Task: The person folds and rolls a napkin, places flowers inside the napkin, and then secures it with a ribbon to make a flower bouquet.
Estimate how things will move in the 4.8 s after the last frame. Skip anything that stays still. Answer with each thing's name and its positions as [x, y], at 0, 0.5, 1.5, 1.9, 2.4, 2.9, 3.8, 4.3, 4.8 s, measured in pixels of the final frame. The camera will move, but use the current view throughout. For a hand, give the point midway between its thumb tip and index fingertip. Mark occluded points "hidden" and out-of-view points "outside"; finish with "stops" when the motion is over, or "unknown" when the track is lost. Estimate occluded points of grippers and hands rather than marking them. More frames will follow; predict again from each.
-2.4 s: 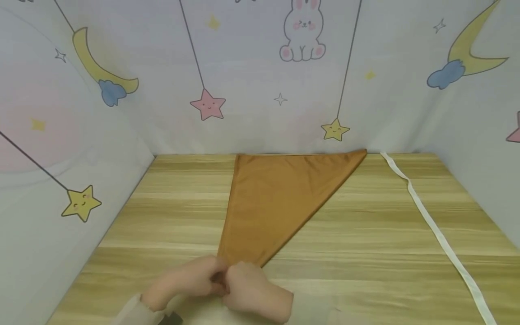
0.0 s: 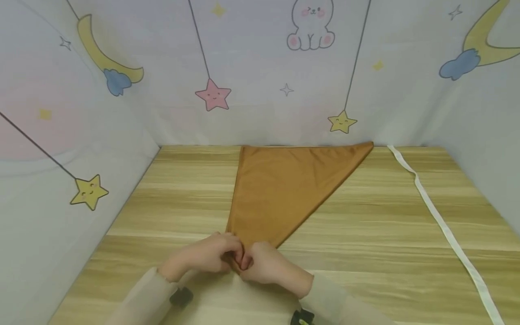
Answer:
left hand: [231, 263] [235, 260] [237, 258] [241, 257] [240, 256] [246, 255] [246, 252] [248, 249] [251, 247]
right hand: [240, 272] [241, 272] [244, 268] [246, 270] [252, 265] [252, 263] [252, 258] [256, 256] [255, 255]

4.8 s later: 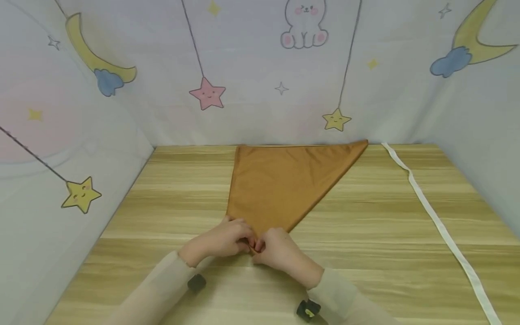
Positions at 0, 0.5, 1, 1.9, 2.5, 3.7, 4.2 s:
left hand: [247, 247] [251, 246] [250, 242] [254, 240] [258, 239] [261, 235] [260, 233]
right hand: [252, 256] [258, 253] [257, 253] [264, 247] [265, 246] stops

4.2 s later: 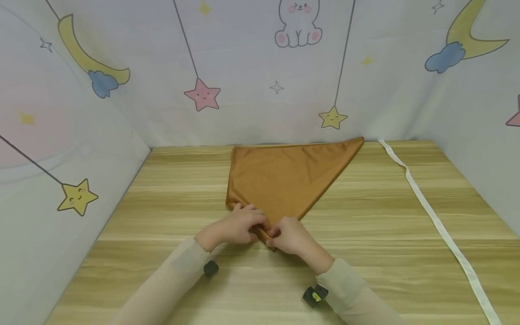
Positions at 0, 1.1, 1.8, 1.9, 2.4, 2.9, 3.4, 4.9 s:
left hand: [258, 233] [254, 227] [258, 224] [259, 223] [259, 224] [263, 220] [264, 221] [270, 217]
right hand: [264, 242] [268, 239] [268, 237] [269, 236] [272, 233] [271, 234] [274, 229] [275, 224]

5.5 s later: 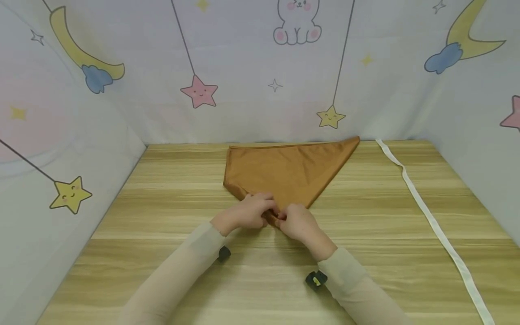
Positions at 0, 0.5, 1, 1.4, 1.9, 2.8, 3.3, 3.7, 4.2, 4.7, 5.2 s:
left hand: [266, 216] [271, 217] [273, 216] [271, 217] [269, 218] [274, 216] [270, 218] [273, 217] [274, 220] stops
right hand: [275, 222] [276, 219] [274, 223] [276, 221] [276, 222] [279, 225] [281, 224] stops

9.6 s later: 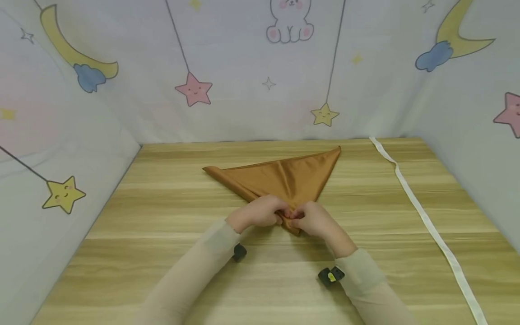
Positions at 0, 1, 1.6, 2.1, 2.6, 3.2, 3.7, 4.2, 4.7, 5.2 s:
left hand: [278, 218] [277, 212] [280, 208] [282, 210] [282, 207] [283, 206] [285, 207] stops
right hand: [285, 222] [288, 216] [288, 219] [291, 216] [291, 213] [293, 216] [293, 212] stops

